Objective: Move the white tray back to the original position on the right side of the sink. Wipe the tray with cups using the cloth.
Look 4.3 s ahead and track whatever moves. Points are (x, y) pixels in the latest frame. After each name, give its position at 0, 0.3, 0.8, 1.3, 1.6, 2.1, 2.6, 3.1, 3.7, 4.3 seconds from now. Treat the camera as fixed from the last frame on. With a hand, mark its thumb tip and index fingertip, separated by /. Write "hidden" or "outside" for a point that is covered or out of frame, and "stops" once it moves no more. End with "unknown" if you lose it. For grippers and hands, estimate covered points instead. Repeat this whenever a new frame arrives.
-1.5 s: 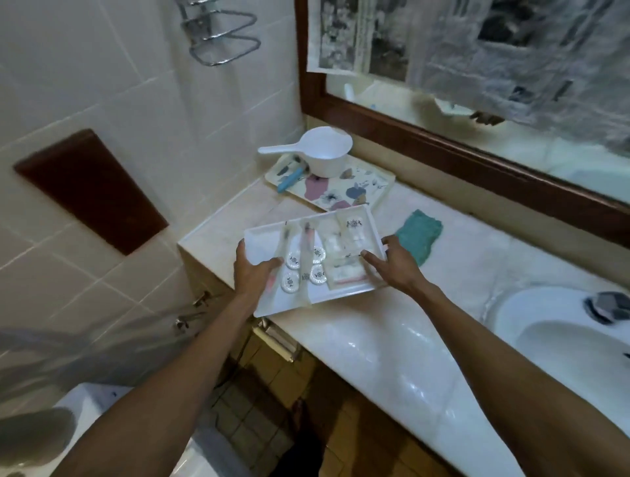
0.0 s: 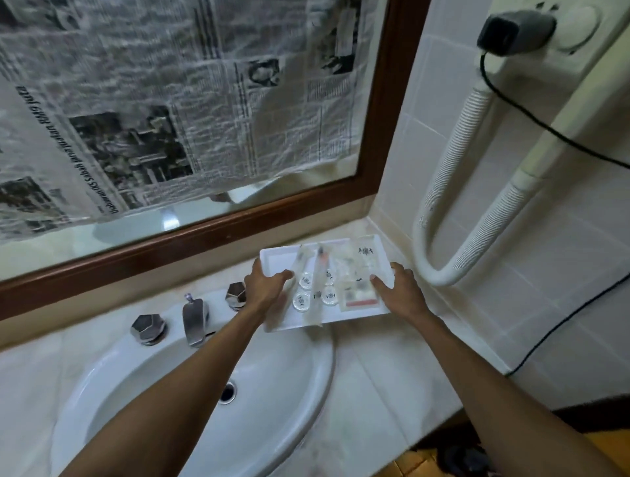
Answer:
white tray with toiletries: (329, 281) (330, 274) (336, 269) (333, 267) (335, 264) (335, 261) (343, 247) (343, 247) hidden hidden
left hand: (292, 271)/(272, 262) (308, 248)/(285, 250) (332, 261)/(296, 253) (337, 280)/(289, 254) (341, 280)/(292, 250) (342, 275)/(295, 247) (256, 281)/(254, 274) outside/(6, 424) outside outside
right hand: (373, 277)/(391, 266) (371, 254)/(387, 248) (364, 250)/(385, 237) (370, 276)/(382, 242) (374, 271)/(383, 234) (373, 265)/(381, 236) (300, 263)/(306, 249) (70, 382)/(84, 382) outside outside

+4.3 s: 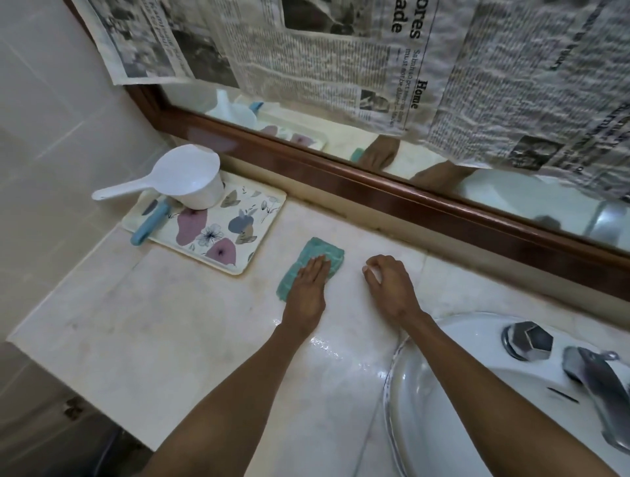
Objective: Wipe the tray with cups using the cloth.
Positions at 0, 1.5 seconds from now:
teal cloth: (311, 267) (244, 228)
left hand: (317, 286)/(323, 262) (245, 234)/(254, 216)
right hand: (368, 270)/(369, 267) (282, 249)/(303, 231)

